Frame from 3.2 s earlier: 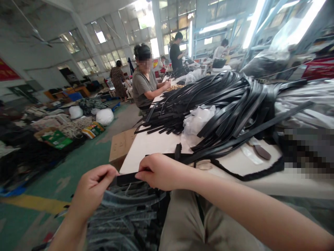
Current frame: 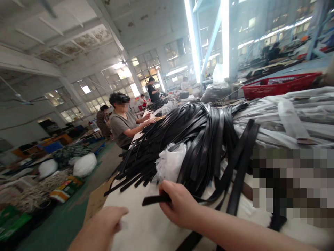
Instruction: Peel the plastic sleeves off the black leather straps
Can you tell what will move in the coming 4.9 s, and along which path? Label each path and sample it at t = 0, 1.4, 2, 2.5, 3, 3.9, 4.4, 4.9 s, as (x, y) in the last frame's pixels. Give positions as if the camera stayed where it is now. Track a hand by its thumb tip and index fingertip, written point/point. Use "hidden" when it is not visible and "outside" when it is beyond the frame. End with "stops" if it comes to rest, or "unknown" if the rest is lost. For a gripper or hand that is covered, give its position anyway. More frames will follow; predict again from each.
black leather strap: (201, 202) (203, 184) (203, 183) (201, 180) (201, 179) (162, 193) (161, 194) (194, 177)
clear plastic sleeve: (121, 227) (153, 201) (152, 203) (151, 203) (150, 203) (141, 203) (139, 202) (152, 198)
left hand: (135, 214)/(138, 209) (161, 174)/(160, 178) (161, 179)/(158, 182) (158, 177)/(156, 179) (160, 180)/(156, 181) (148, 190)/(149, 196) (150, 195)/(150, 200) (155, 196)/(153, 202)
right hand: (163, 201)/(159, 196) (177, 165)/(174, 167) (169, 172)/(172, 175) (169, 173)/(171, 176) (169, 176)/(171, 179) (169, 189)/(173, 191) (167, 195)/(171, 194) (163, 197)/(168, 197)

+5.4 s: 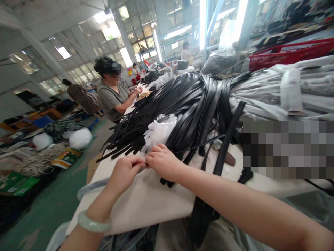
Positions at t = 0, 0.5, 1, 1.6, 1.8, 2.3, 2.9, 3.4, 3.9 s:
black leather strap: (146, 165) (144, 167) (99, 193) outside outside hidden hidden hidden hidden
clear plastic sleeve: (94, 185) (87, 188) (91, 196) outside outside hidden hidden hidden hidden
bundle of translucent plastic sleeves: (160, 132) (160, 132) (160, 132) (160, 132) (160, 132) (160, 132) (158, 135) (155, 129) (153, 133)
left hand: (140, 163)/(140, 168) (133, 165)/(135, 169) (138, 170)/(140, 176) outside outside (74, 216)/(80, 213) (133, 163)/(131, 168) unknown
right hand: (147, 165)/(153, 164) (146, 167)/(154, 163) (147, 171)/(154, 169) (143, 177)/(144, 179) (143, 178)/(145, 180) (140, 174)/(144, 180) (143, 159)/(145, 143) (143, 152)/(145, 140) (142, 220)/(124, 191)

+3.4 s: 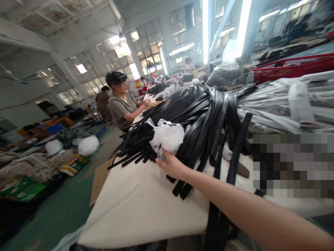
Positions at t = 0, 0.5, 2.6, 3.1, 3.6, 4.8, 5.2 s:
black leather strap: hidden (237, 150) (168, 135) (218, 170) (212, 196) (194, 162) (190, 164)
clear plastic sleeve: hidden hidden hidden hidden (130, 209) (137, 181) (133, 187)
right hand: (156, 160)/(157, 149) (162, 226)/(140, 198) (209, 92)/(207, 92) (214, 143)/(211, 140) (205, 175)/(198, 175) (154, 157)/(158, 166) (152, 164)/(154, 166)

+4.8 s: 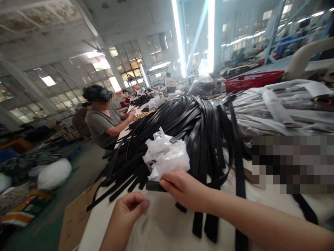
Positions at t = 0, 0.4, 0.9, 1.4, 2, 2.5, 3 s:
black leather strap: (217, 183) (214, 186) (214, 186) (213, 186) (204, 186) outside outside
clear plastic sleeve: (140, 227) (135, 241) (141, 237) (150, 235) (146, 230) hidden hidden
left hand: (151, 200)/(146, 205) (150, 207)/(146, 206) (150, 210)/(147, 211) (162, 216)/(160, 218) (155, 238)/(151, 240) unknown
right hand: (160, 184)/(167, 194) (160, 194)/(162, 196) (159, 197)/(164, 200) (163, 214)/(170, 214) (160, 219)/(171, 219) (175, 250)/(177, 247) outside

